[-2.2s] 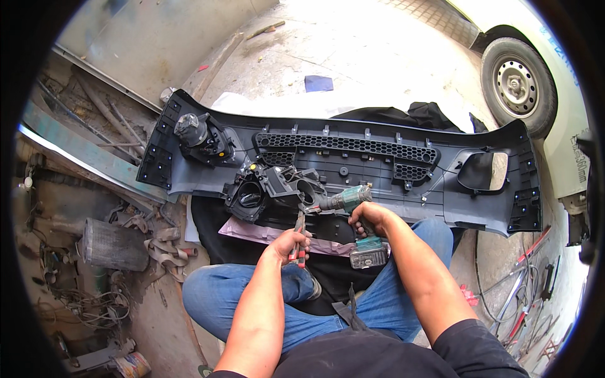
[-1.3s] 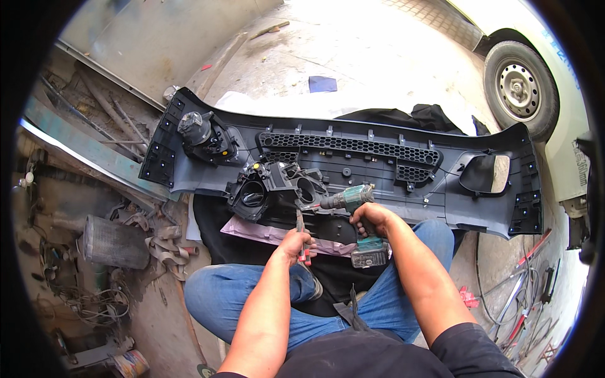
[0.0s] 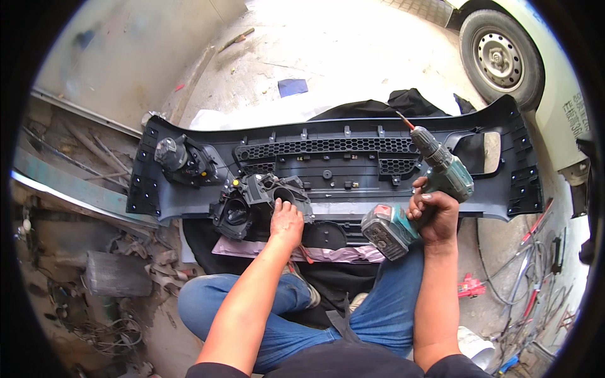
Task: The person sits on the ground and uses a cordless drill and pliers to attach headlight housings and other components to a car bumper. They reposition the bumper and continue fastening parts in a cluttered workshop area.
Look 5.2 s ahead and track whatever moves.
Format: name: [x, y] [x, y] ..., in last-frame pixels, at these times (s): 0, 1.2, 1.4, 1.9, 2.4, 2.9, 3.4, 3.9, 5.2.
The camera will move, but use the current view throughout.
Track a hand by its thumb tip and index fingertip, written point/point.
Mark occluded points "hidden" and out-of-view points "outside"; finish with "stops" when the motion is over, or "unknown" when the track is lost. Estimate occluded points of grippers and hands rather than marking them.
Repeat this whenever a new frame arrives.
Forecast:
teal cordless drill: [442, 180] [409, 162] [405, 159] [374, 157] [417, 172] [471, 275] [438, 291] [352, 261] [247, 219]
black fog light housing with yellow cap: [248, 203] [233, 208] stops
left hand: [294, 226]/[294, 216] [243, 314]/[239, 314] [247, 316]/[244, 316] [191, 268]/[186, 265] [277, 197]/[275, 193] [332, 197]/[333, 193] [327, 198]/[330, 194] [266, 205]/[274, 201] [174, 171]/[173, 167]
right hand: [427, 195]/[415, 182] [394, 172]/[388, 167] [391, 169]/[385, 164] [359, 162]/[356, 159] [398, 179]/[394, 172] [450, 279]/[446, 256] [401, 299]/[407, 277] [324, 278]/[333, 253] [237, 245]/[244, 228]

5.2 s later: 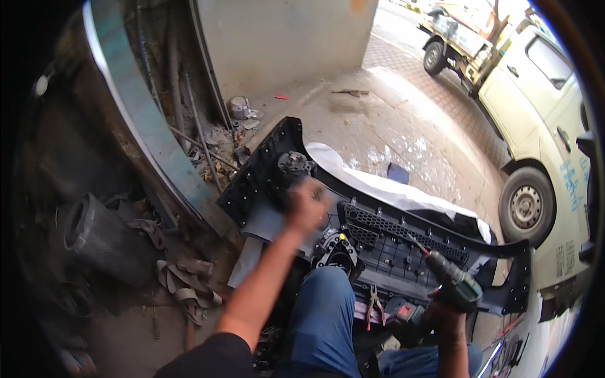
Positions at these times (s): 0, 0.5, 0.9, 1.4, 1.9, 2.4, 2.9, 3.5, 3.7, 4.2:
teal cordless drill: [456, 286] [468, 272] [454, 258] [410, 220] [355, 175] [345, 168] [340, 164] [324, 151] [315, 142] [310, 143]
left hand: [343, 208]/[338, 201] [258, 197]/[242, 183] [254, 222]/[239, 211] [254, 224]/[242, 216] [257, 225]/[246, 216] [259, 224]/[248, 217] [258, 223]/[248, 216] [259, 221]/[249, 215] stops
right hand: [435, 303]/[435, 291] [450, 287]/[447, 277] [437, 273]/[434, 262] [392, 240]/[393, 226] [349, 189]/[350, 183] [341, 181]/[343, 176] [338, 177]/[341, 174] [328, 162]/[332, 160] [323, 156]/[325, 153] [320, 155]/[322, 157]

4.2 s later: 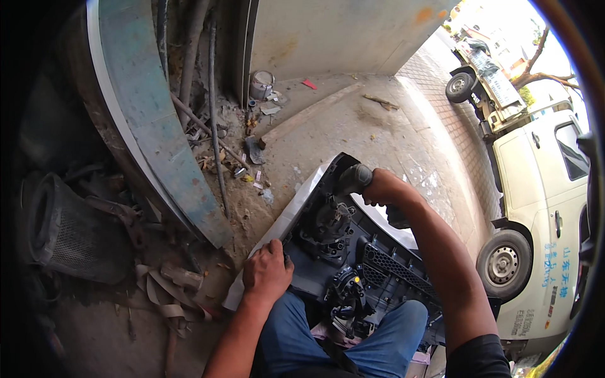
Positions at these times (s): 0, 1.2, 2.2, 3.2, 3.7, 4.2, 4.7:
teal cordless drill: [358, 179] [341, 180] [456, 297] [368, 350] [360, 355] [365, 364] hidden
black fog light housing with yellow cap: [348, 297] [348, 297] [348, 297] [348, 297] [348, 297] [329, 293] [335, 297]
car bumper with black inner side: [389, 285] [385, 283] [412, 304] [388, 293] stops
left hand: [285, 258]/[276, 251] [283, 254]/[274, 246] [280, 246]/[267, 219] outside outside [326, 294]/[320, 273] [331, 293]/[325, 287]
right hand: [367, 197]/[368, 199] [360, 185]/[360, 186] [447, 306]/[451, 301] [351, 365]/[349, 369] [350, 367]/[348, 371] outside outside

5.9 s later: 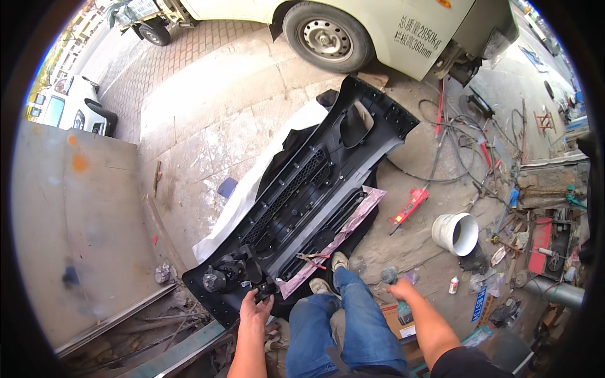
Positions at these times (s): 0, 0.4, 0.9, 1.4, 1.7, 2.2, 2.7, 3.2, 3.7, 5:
teal cordless drill: [395, 286] [434, 301] [435, 187] [394, 182] [389, 171] [387, 177] [385, 174] [384, 174] [382, 175] [388, 168]
black fog light housing with yellow cap: [256, 277] [268, 247] [293, 194] [348, 134] [354, 128] stops
left hand: [255, 290]/[258, 290] [269, 267]/[272, 266] [297, 206]/[299, 208] [356, 143]/[357, 147] [363, 130]/[363, 141] [363, 146]/[353, 130] [358, 143]/[353, 134] stops
right hand: [386, 290]/[396, 289] [424, 298]/[424, 301] [427, 183]/[426, 187] [386, 183]/[388, 186] [381, 172]/[382, 175] [378, 177]/[379, 180] [376, 176]/[377, 178] [374, 176]/[376, 178] [374, 178]/[374, 180] [379, 170]/[380, 172]

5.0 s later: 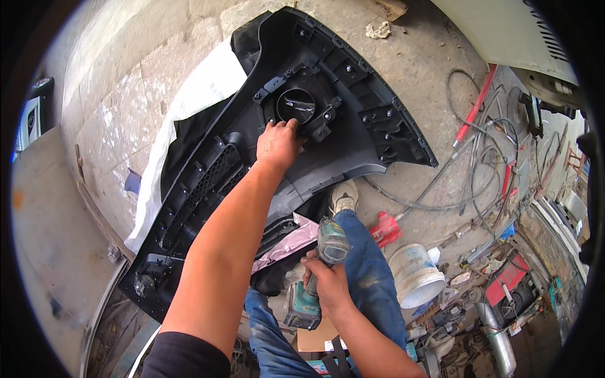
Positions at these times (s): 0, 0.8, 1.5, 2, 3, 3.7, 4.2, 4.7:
teal cordless drill: [326, 253] [325, 264] [323, 287] [445, 309] [419, 342] [523, 268] [565, 236] [554, 231]
black fog light housing with yellow cap: [296, 107] [288, 113] [289, 129] [289, 129] hidden hidden hidden hidden
left hand: [302, 142]/[294, 124] [292, 163]/[278, 127] [213, 335]/[204, 328] [161, 328]/[149, 311] [433, 209]/[396, 166] [573, 135]/[561, 116] unknown
right hand: [305, 260]/[308, 257] [307, 267]/[308, 264] [313, 282]/[314, 282] [452, 302]/[447, 302] [416, 340]/[411, 339] [525, 263]/[521, 265] [567, 230]/[565, 232] [560, 220]/[555, 221]

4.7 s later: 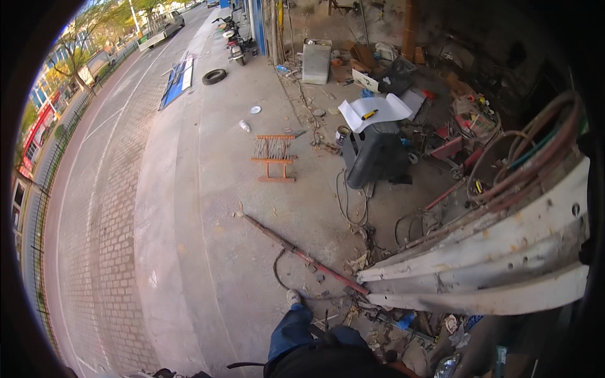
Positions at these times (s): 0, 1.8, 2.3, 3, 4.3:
teal cordless drill: [390, 357] hidden hidden hidden [438, 104]
left hand: [250, 370]/[247, 369] [289, 75]/[287, 76] [290, 84]/[290, 86] [347, 63]/[345, 64] [386, 74]/[383, 75]
right hand: [377, 362]/[379, 365] [340, 94]/[339, 99] [353, 97]/[352, 101] [378, 88]/[378, 90] [435, 102]/[437, 106]

